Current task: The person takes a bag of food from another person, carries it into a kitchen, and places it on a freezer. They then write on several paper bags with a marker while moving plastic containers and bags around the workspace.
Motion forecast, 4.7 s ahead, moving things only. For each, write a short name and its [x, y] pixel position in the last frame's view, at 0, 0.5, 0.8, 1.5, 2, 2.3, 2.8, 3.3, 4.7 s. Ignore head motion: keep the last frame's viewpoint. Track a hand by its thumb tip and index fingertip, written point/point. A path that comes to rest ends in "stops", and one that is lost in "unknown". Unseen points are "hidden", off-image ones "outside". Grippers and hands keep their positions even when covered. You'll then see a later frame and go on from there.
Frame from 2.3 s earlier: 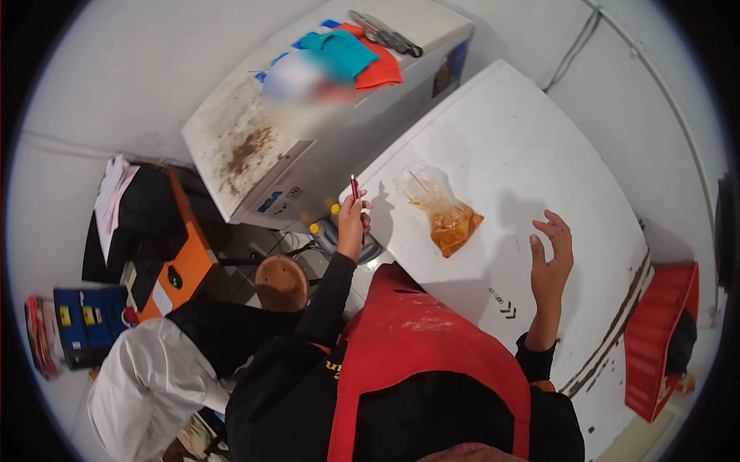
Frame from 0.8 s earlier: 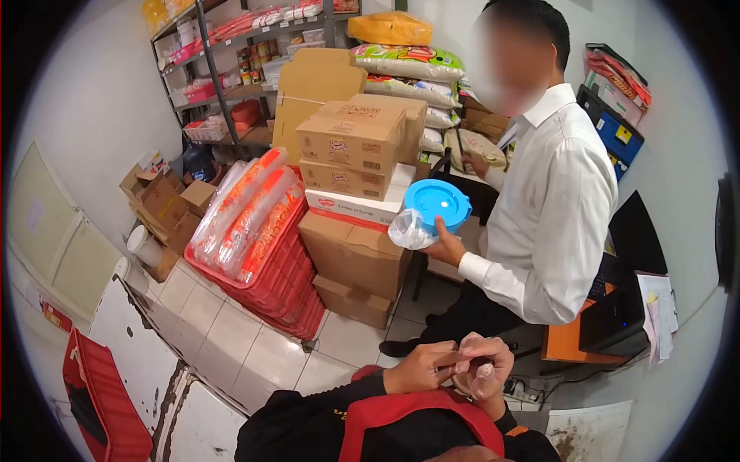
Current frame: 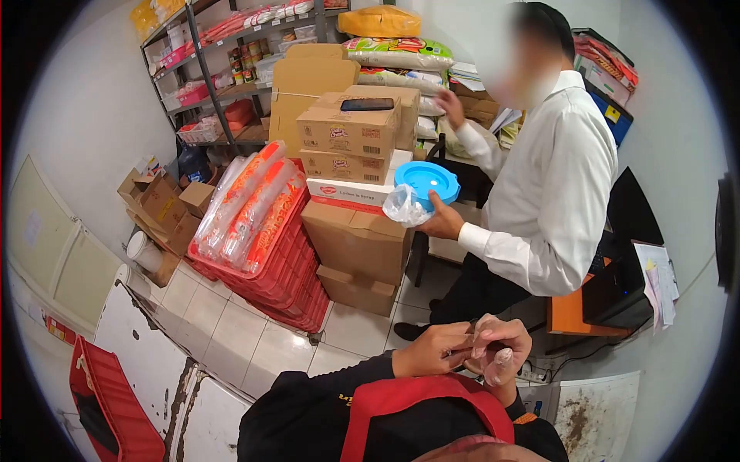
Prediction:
red pen: [465, 350] [458, 351] [459, 351] [472, 365] [480, 367] [477, 369] [475, 369] [475, 366] hidden
left hand: [472, 354]/[476, 350] [464, 357]/[474, 349] [464, 357]/[474, 348] [479, 371]/[483, 364] [485, 375]/[489, 368] [485, 376]/[489, 368] [485, 373]/[492, 365] [485, 373]/[492, 363] [188, 272]/[174, 264]
right hand: [506, 355]/[484, 334] [499, 360]/[478, 336] [500, 360]/[480, 336] [513, 381]/[497, 355] [523, 386]/[508, 358] [523, 384]/[507, 358] [523, 384]/[508, 356] [522, 376]/[504, 353] [421, 234]/[415, 210]

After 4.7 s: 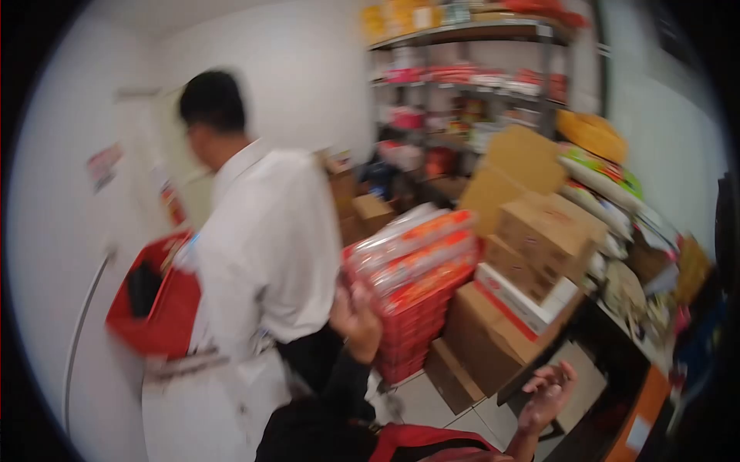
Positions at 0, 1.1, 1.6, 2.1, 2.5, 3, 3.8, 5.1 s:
red pen: hidden [641, 357] [681, 333] [689, 330] [694, 306] hidden hidden hidden
left hand: [355, 294]/[346, 277] [638, 365]/[639, 364] [634, 332]/[634, 325] [626, 330]/[616, 323] [623, 336]/[611, 330] [630, 333]/[617, 325] [616, 340]/[610, 329] [648, 318]/[650, 312]
right hand: [556, 384]/[562, 359] [656, 359]/[649, 355] [691, 341]/[687, 341] [697, 331]/[695, 331] [697, 305]/[696, 305] [691, 306]/[692, 304] [694, 302]/[693, 301] [663, 279]/[662, 275]

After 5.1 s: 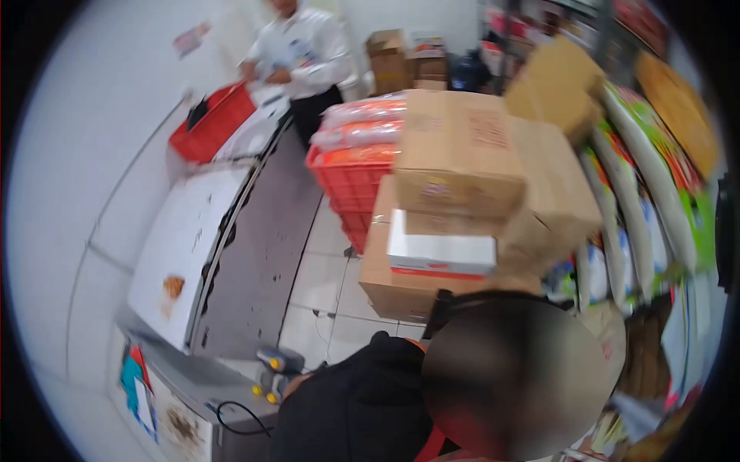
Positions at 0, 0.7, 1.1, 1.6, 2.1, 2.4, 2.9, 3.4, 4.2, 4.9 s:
clear plastic bag of orange food: [172, 290] [172, 290] [172, 290] [172, 290] [172, 290] [173, 292] [154, 254] [176, 197] [201, 181] [206, 174]
white marker: hidden [231, 235] [178, 288] [164, 329] [163, 326] [162, 325] [144, 257] [181, 187] [200, 160] [214, 162]
thin wooden skewer: hidden hidden hidden hidden hidden hidden hidden [215, 65] [211, 101] [209, 150]
left hand: [533, 433]/[550, 432] [237, 242]/[241, 237] [182, 280]/[187, 284] [166, 320]/[170, 322] [177, 335]/[174, 341] [166, 327]/[166, 329] [147, 257]/[148, 260] [181, 188]/[180, 192] [199, 162]/[200, 165] [213, 165]/[212, 168]
right hand: [596, 421]/[607, 412] [232, 233]/[229, 228] [226, 199]/[220, 196] [266, 113]/[266, 110] [229, 66]/[235, 60] [188, 79]/[193, 69] [193, 94]/[198, 84] [247, 75]/[254, 65] [214, 94]/[216, 99] [217, 157]/[218, 158]

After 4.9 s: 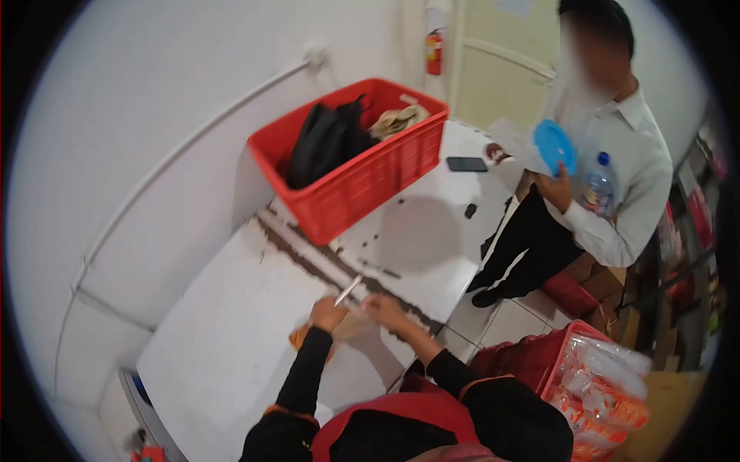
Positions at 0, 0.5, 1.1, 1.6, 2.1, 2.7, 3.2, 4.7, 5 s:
clear plastic bag of orange food: [330, 335] [344, 330] [320, 339] [494, 231] [592, 130] [592, 124] [581, 103] [441, 29] [414, 30]
white marker: [347, 291] [325, 288] [299, 295] [358, 247] [525, 150] [526, 95] [504, 78] [408, 34] [385, 33]
thin wooden skewer: [360, 310] hidden hidden hidden [621, 90] [611, 93] [588, 76] hidden hidden
left hand: [346, 307]/[340, 304] [332, 307]/[333, 301] [306, 309]/[308, 307] [368, 262]/[370, 265] [529, 161]/[530, 164] [529, 101]/[530, 103] [509, 84]/[509, 85] [413, 36]/[413, 38] [390, 35]/[390, 36]
right hand: [365, 306]/[365, 306] [366, 292]/[361, 283] [330, 324]/[326, 319] [508, 209]/[505, 206] [613, 87]/[610, 97] [607, 90]/[606, 98] [584, 78]/[584, 84] [442, 13]/[440, 14] [412, 20]/[412, 22]

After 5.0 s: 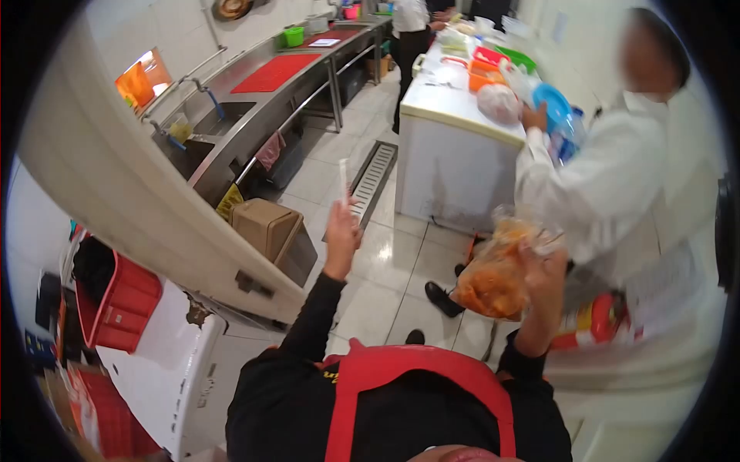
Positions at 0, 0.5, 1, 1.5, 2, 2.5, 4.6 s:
clear plastic bag of orange food: [499, 275] [390, 74] [390, 13] outside outside outside [472, 24]
white marker: [345, 185] [262, 135] [281, 60] [272, 39] [321, 8] outside hidden
thin wooden skewer: hidden [415, 70] [411, 18] hidden hidden hidden hidden
left hand: [344, 207]/[355, 206] [269, 143]/[274, 142] [284, 65]/[287, 66] [276, 42]/[276, 43] [323, 11]/[323, 11] [344, 2]/[345, 2] unknown
right hand: [522, 242]/[514, 245] [402, 68]/[400, 79] [409, 8]/[410, 15] outside outside outside unknown

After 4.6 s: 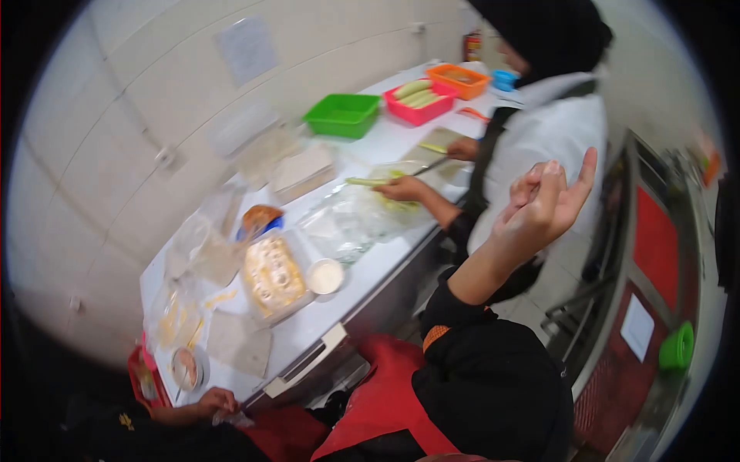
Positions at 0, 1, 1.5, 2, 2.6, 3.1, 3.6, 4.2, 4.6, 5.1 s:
white marker: hidden outside outside outside [350, 363] [268, 261] [218, 329] [223, 331] [229, 327] [228, 322]

